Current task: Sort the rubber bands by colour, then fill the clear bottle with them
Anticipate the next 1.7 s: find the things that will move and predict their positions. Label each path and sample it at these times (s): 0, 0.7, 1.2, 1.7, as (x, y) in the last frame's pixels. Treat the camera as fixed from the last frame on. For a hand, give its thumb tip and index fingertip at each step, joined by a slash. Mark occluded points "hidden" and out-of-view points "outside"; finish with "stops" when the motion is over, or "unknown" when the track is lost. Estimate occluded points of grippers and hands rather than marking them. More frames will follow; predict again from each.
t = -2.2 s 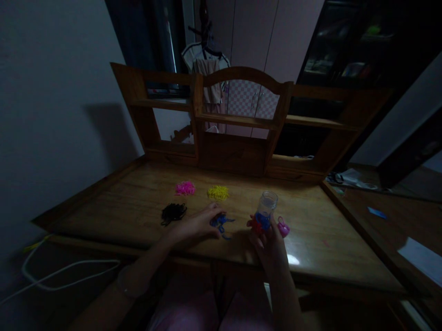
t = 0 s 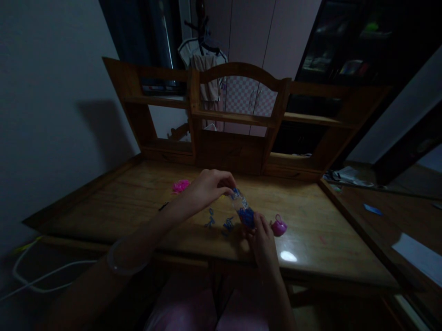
blue rubber bands: (235, 193) (239, 211) (242, 212) (249, 213)
left hand: (234, 192)/(236, 190) (235, 189)/(240, 185) (235, 190)/(235, 188) (228, 229)/(230, 219)

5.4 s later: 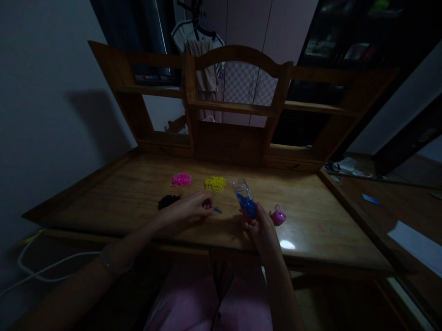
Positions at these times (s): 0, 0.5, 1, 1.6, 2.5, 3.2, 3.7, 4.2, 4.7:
clear plastic bottle: hidden hidden hidden (236, 201) (235, 204) (245, 187) (250, 178) (235, 179) (234, 179)
blue rubber bands: hidden hidden hidden (239, 205) (238, 207) (247, 188) (252, 178) (238, 178) (237, 178)
yellow rubber bands: (215, 183) (215, 183) (215, 183) (215, 183) (215, 183) (215, 183) (215, 183) (216, 173) (218, 174)
left hand: (213, 211)/(212, 211) (219, 212)/(218, 212) (208, 191)/(208, 188) (220, 187)/(217, 184) (222, 191)/(224, 188) (218, 197)/(215, 175) (215, 191)/(217, 178) (216, 186)/(216, 178) (218, 181)/(220, 177)

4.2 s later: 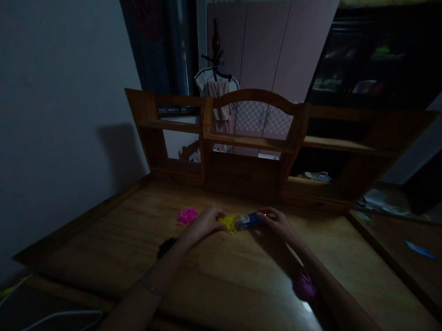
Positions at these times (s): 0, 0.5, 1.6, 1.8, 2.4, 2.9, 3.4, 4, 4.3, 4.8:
clear plastic bottle: (249, 221) (247, 220) (248, 213) (249, 211) (244, 214) (245, 216) (247, 212) (251, 209) stops
blue rubber bands: (252, 220) (250, 220) (254, 215) (256, 213) (251, 218) (252, 217) (253, 216) (259, 214) stops
yellow rubber bands: (229, 223) (232, 225) (235, 217) (236, 216) (234, 217) (236, 220) (241, 216) (250, 212) (253, 211) (254, 210)
left hand: (225, 227)/(226, 217) (228, 222)/(231, 216) (232, 210)/(232, 207) (234, 210)/(236, 207) (230, 211)/(228, 207) (232, 214)/(230, 209) (231, 205)/(235, 206) (223, 199)/(230, 204) (239, 241)/(238, 220) (234, 230)/(234, 224)
right hand: (260, 215)/(259, 212) (259, 216)/(258, 214) (262, 213)/(259, 212) (263, 212)/(261, 212) (259, 218)/(255, 216) (259, 218)/(254, 215) (261, 216)/(255, 214) (266, 212)/(260, 208) stops

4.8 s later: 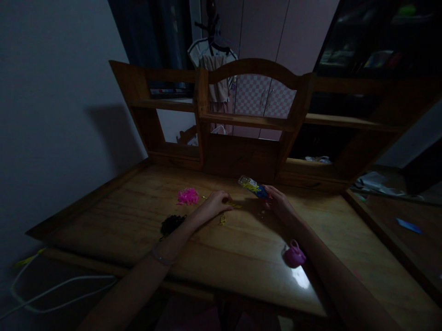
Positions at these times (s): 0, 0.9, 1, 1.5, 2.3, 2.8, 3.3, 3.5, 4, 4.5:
clear plastic bottle: (253, 187) (245, 195) (245, 196) (246, 193) (247, 195) (245, 199) (251, 189) stops
blue rubber bands: (260, 191) (254, 197) (254, 197) (254, 196) (254, 198) (253, 200) (261, 196) stops
yellow rubber bands: (251, 186) (241, 194) (241, 195) (242, 192) (244, 194) (244, 200) (250, 188) stops
left hand: (233, 207)/(233, 202) (231, 194)/(228, 187) (231, 191)/(228, 188) (231, 189)/(233, 187) (233, 191)/(232, 185) (234, 196)/(232, 189) (216, 194)/(220, 194) (223, 194)/(223, 199) (221, 197)/(222, 200) (207, 203)/(212, 201)
right hand: (266, 189)/(261, 188) (259, 196)/(254, 194) (259, 196)/(254, 194) (259, 194)/(255, 192) (259, 194)/(253, 193) (255, 202)/(251, 198) (263, 192)/(259, 190) stops

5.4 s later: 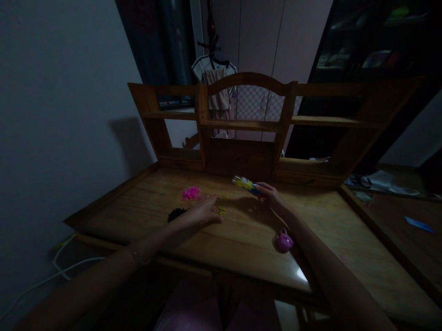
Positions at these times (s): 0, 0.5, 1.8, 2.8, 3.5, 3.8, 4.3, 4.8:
left hand: (221, 219)/(222, 200) (227, 208)/(229, 199) (232, 206)/(234, 203) (237, 178)/(239, 167) (242, 173)/(245, 160) (236, 168)/(238, 164) (239, 171)/(242, 171) (220, 197)/(220, 191)

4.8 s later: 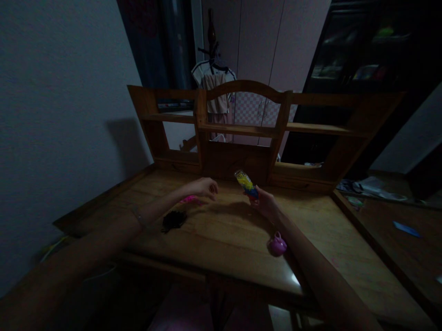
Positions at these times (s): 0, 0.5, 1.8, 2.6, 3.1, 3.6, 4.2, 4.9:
clear plastic bottle: (246, 185) (241, 190) (243, 179) (190, 217) (192, 213) (192, 211) (187, 216) (187, 211)
blue rubber bands: (251, 192) (249, 196) (251, 187) (201, 215) (203, 212) (203, 211) (199, 214) (201, 210)
yellow rubber bands: (245, 182) (240, 188) (242, 177) (190, 217) (192, 213) (192, 211) (190, 216) (191, 212)
left hand: (217, 200)/(217, 194) (218, 187)/(218, 188) (173, 215)/(170, 200) (171, 224)/(174, 215) (171, 217)/(176, 210) (173, 210)/(175, 208) (181, 217)/(178, 210) (176, 212)/(180, 206)
right hand: (256, 187)/(249, 189) (252, 192)/(247, 192) (253, 183)/(249, 184) (198, 215)/(199, 212) (201, 213)/(201, 209) (202, 212)/(200, 207) (198, 216)/(195, 211) (198, 211)/(195, 208)

